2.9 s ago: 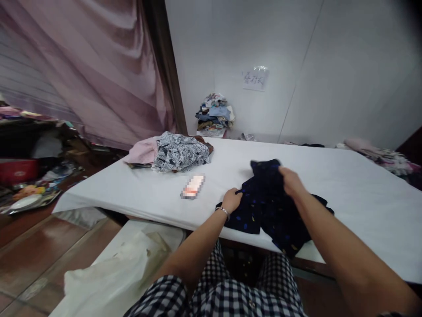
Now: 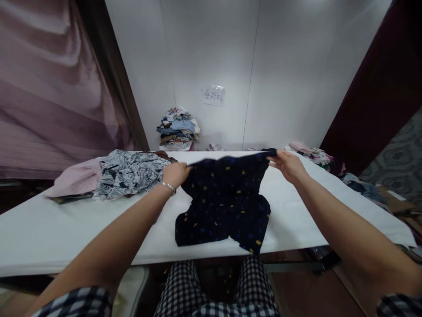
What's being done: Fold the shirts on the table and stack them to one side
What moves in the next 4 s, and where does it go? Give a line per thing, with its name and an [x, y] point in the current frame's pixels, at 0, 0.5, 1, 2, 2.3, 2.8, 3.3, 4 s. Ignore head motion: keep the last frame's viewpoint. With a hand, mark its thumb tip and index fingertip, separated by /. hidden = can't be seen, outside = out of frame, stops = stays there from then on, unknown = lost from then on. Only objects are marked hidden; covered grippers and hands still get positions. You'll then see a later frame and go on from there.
navy polka-dot shirt: [226, 201] [217, 121] [249, 168] [240, 182] [238, 184] [239, 183] [240, 189] [236, 192]
left hand: [192, 169]/[187, 173] [168, 49]/[182, 61] unknown
right hand: [275, 150]/[275, 153] [298, 84]/[290, 98] [303, 149]/[302, 153] [259, 206]/[253, 203] [284, 205]/[284, 203] [310, 196]/[311, 194] unknown

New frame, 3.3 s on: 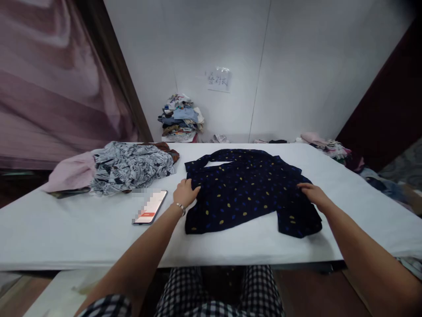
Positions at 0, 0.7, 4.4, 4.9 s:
navy polka-dot shirt: [245, 188] [241, 190] [237, 179] [231, 178]
left hand: [198, 187]/[192, 184] [185, 166]/[181, 166] [178, 184]/[176, 190] [182, 183]/[180, 189]

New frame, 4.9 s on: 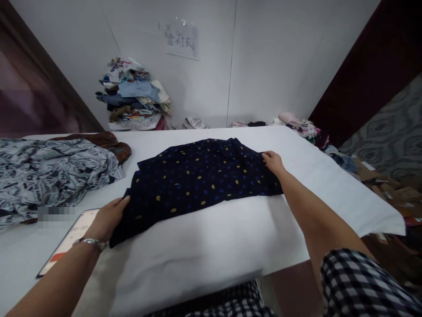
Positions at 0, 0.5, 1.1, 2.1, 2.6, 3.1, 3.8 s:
navy polka-dot shirt: [201, 178] [201, 175] [212, 200] [207, 203] [196, 201] [202, 201] [205, 206]
right hand: [265, 154]/[264, 155] [284, 186]/[285, 176] [309, 197]/[307, 192] [200, 259]/[194, 237] [284, 193]/[282, 190] [263, 194]/[266, 193] [295, 198]/[299, 205]

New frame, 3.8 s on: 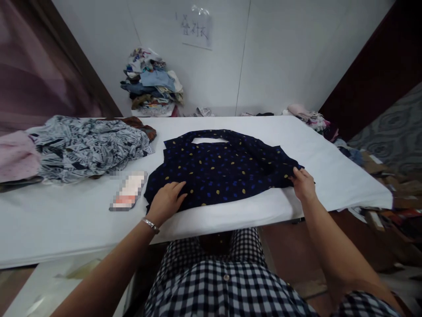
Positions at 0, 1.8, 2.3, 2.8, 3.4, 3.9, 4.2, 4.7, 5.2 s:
navy polka-dot shirt: [221, 172] [216, 173] [211, 172] [236, 176] [214, 168] [214, 164] [215, 165] [215, 164] [216, 161]
right hand: [294, 167]/[297, 174] [323, 148]/[324, 142] [284, 157]/[286, 158] [284, 169]/[285, 169] [286, 170]/[284, 166] [271, 147]/[271, 151] [281, 152]/[279, 151] [294, 158]/[292, 157] [298, 156]/[297, 156]

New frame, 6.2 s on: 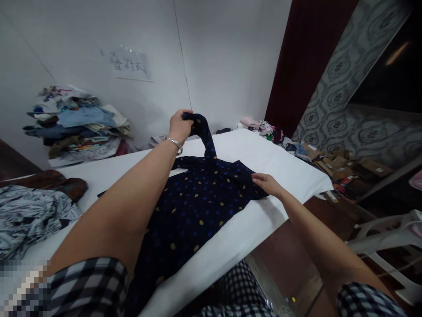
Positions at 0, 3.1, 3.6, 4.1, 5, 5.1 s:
navy polka-dot shirt: [185, 203] hidden [170, 215] [173, 211] [174, 212] [171, 216]
left hand: [193, 123]/[193, 113] [133, 242]/[133, 239] [166, 202]/[179, 199] [152, 192]/[164, 199] unknown

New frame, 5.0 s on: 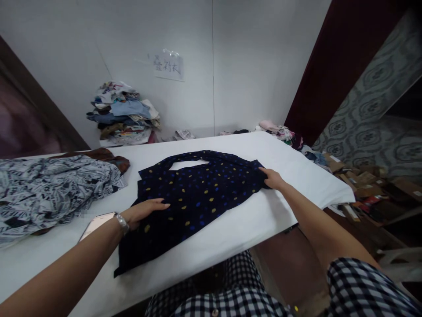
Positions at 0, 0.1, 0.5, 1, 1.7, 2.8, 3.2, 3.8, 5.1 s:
navy polka-dot shirt: [194, 195] [196, 196] [195, 197] [195, 196] [197, 193] [192, 194] [192, 193] [196, 194] [209, 199]
right hand: [267, 180]/[259, 169] [260, 182]/[252, 171] [262, 174]/[257, 172] [264, 183]/[260, 182] [237, 177]/[236, 176] [281, 179]/[279, 173] [279, 185]/[278, 174] [293, 187]/[287, 178] [221, 215]/[218, 202]

